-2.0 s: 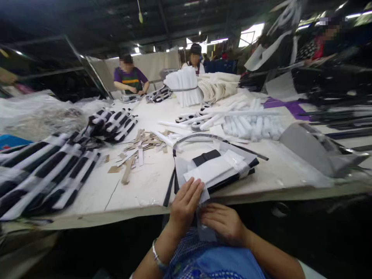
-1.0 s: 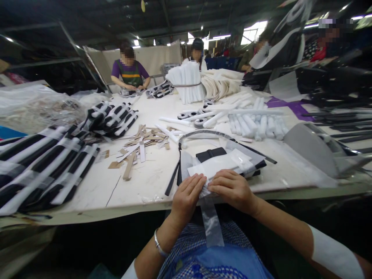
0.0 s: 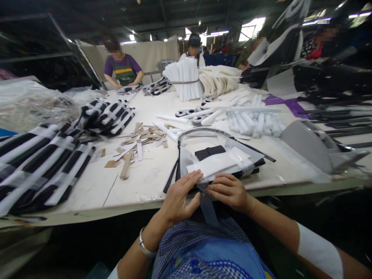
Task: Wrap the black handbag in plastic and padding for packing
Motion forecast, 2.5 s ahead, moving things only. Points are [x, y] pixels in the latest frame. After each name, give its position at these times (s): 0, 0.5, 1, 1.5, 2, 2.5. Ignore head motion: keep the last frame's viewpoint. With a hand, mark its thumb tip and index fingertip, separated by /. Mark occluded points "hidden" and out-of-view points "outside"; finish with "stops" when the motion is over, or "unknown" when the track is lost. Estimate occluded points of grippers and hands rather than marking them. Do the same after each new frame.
clear plastic strip: [208, 206] [208, 206] [209, 206] [207, 218] [211, 195] [203, 176]
left hand: [200, 194]/[204, 174] [198, 184]/[205, 176] [198, 186]/[206, 178] [197, 186]/[206, 178] [198, 187]/[205, 179] [193, 184]/[198, 175]
right hand: [211, 192]/[207, 193] [211, 186]/[205, 179] [217, 190]/[207, 186] [210, 213]/[202, 210] [215, 187]/[203, 187] [200, 168]/[203, 169]

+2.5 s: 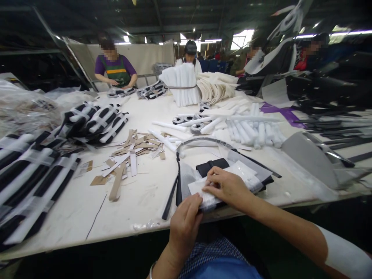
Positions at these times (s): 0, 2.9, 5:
right hand: [204, 188]/[208, 189] outside/[363, 204] unknown

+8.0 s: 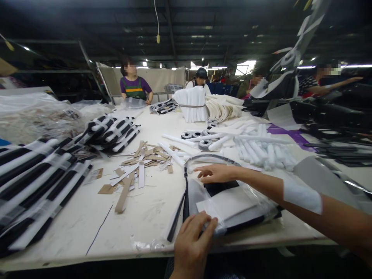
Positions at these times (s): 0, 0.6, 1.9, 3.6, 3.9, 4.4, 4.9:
black handbag with white padding: [230, 203] [229, 201] [233, 205] [213, 178] [222, 195] [255, 265] [251, 258]
coiled wrapped strap: hidden hidden hidden [250, 122] [292, 145] [252, 163] [247, 159]
left hand: [207, 229]/[215, 220] [206, 227]/[215, 219] [191, 218]/[192, 203] [158, 142]/[164, 139] [197, 131]/[197, 137] [274, 150]/[247, 153] [272, 148]/[232, 138]
right hand: [201, 185]/[195, 175] [201, 192]/[192, 181] [249, 178]/[247, 169] [243, 130]/[242, 129] [287, 162]/[282, 154] [223, 180]/[223, 171] [222, 179]/[223, 161]

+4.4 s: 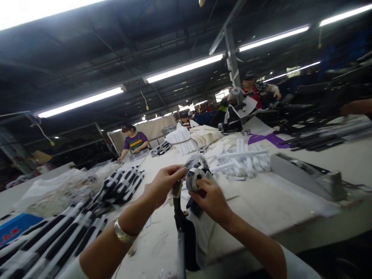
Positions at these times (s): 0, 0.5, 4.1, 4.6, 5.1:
black handbag with white padding: [195, 229] [199, 229] [198, 204] [192, 211] [192, 219]
coiled wrapped strap: [198, 175] [194, 174] [186, 173] [187, 174] [186, 177]
brown and white cardboard strip: hidden hidden [235, 174] [208, 190] [195, 184]
left hand: [189, 167]/[189, 171] [189, 166]/[183, 164] [180, 167]/[181, 172] [183, 166]/[185, 175] [191, 170]/[188, 178]
right hand: [191, 192]/[190, 186] [186, 191]/[183, 180] [238, 177]/[240, 177] [220, 195]/[216, 194] [194, 182]/[192, 185]

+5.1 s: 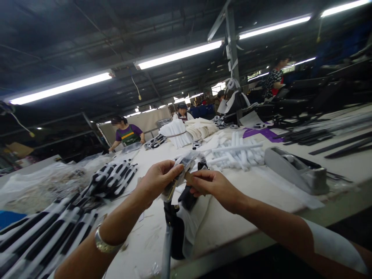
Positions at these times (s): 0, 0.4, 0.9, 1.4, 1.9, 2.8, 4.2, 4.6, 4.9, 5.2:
black handbag with white padding: [187, 217] [186, 214] [188, 215] [187, 215] [188, 216] [191, 216] [193, 211] stops
coiled wrapped strap: [181, 172] [182, 168] [185, 171] [186, 169] [188, 169] [190, 165] [172, 172] stops
brown and white cardboard strip: [191, 179] [193, 178] [186, 165] [189, 166] [187, 163] [183, 166] [175, 166] stops
piece of clear tape: hidden hidden hidden hidden hidden hidden hidden hidden [324, 176] [324, 187]
left hand: [186, 165]/[183, 173] [187, 167]/[184, 171] [185, 165]/[172, 155] [184, 168]/[185, 164] [188, 169]/[186, 163] [178, 177]/[180, 161] [182, 166]/[175, 161] stops
right hand: [189, 178]/[187, 181] [191, 164]/[185, 169] [186, 162]/[186, 164] [198, 161]/[192, 165] [187, 169]/[186, 168] [185, 169]/[187, 170] unknown

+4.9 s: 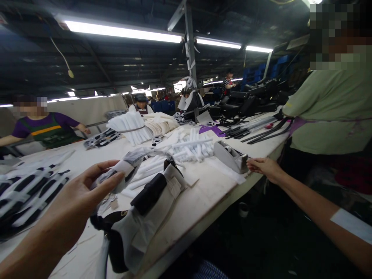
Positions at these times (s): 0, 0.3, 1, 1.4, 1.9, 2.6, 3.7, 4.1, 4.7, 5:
black handbag with white padding: [148, 215] [149, 214] [144, 218] [144, 219] [145, 222] [147, 215] [168, 198] [160, 204] [125, 229] [125, 229]
coiled wrapped strap: [119, 176] [119, 177] [134, 179] [133, 181] [133, 177] [137, 177] [166, 180] [161, 182] [144, 187] [124, 194]
brown and white cardboard strip: [124, 167] [125, 168] [140, 168] [139, 170] [136, 165] [141, 163] [168, 164] [162, 165] [145, 169] [124, 174]
long cardboard strip: hidden hidden hidden hidden hidden hidden [83, 204] [55, 202] [70, 189] [149, 208]
piece of clear tape: [246, 160] [246, 168] [129, 184] [128, 184] [137, 180] [126, 171] hidden hidden hidden hidden
left hand: [127, 167]/[121, 162] [126, 170]/[119, 163] [131, 182]/[126, 170] [127, 186]/[123, 174] [123, 175]/[122, 167] [129, 176]/[124, 167] [96, 204]/[95, 204] [64, 171]/[67, 177] [57, 113]/[79, 128] [98, 159]/[111, 165]
right hand: [245, 158]/[248, 159] [242, 162]/[245, 165] [129, 177]/[133, 187] [126, 178]/[134, 188] [137, 179]/[145, 193] [125, 165]/[133, 163] unknown

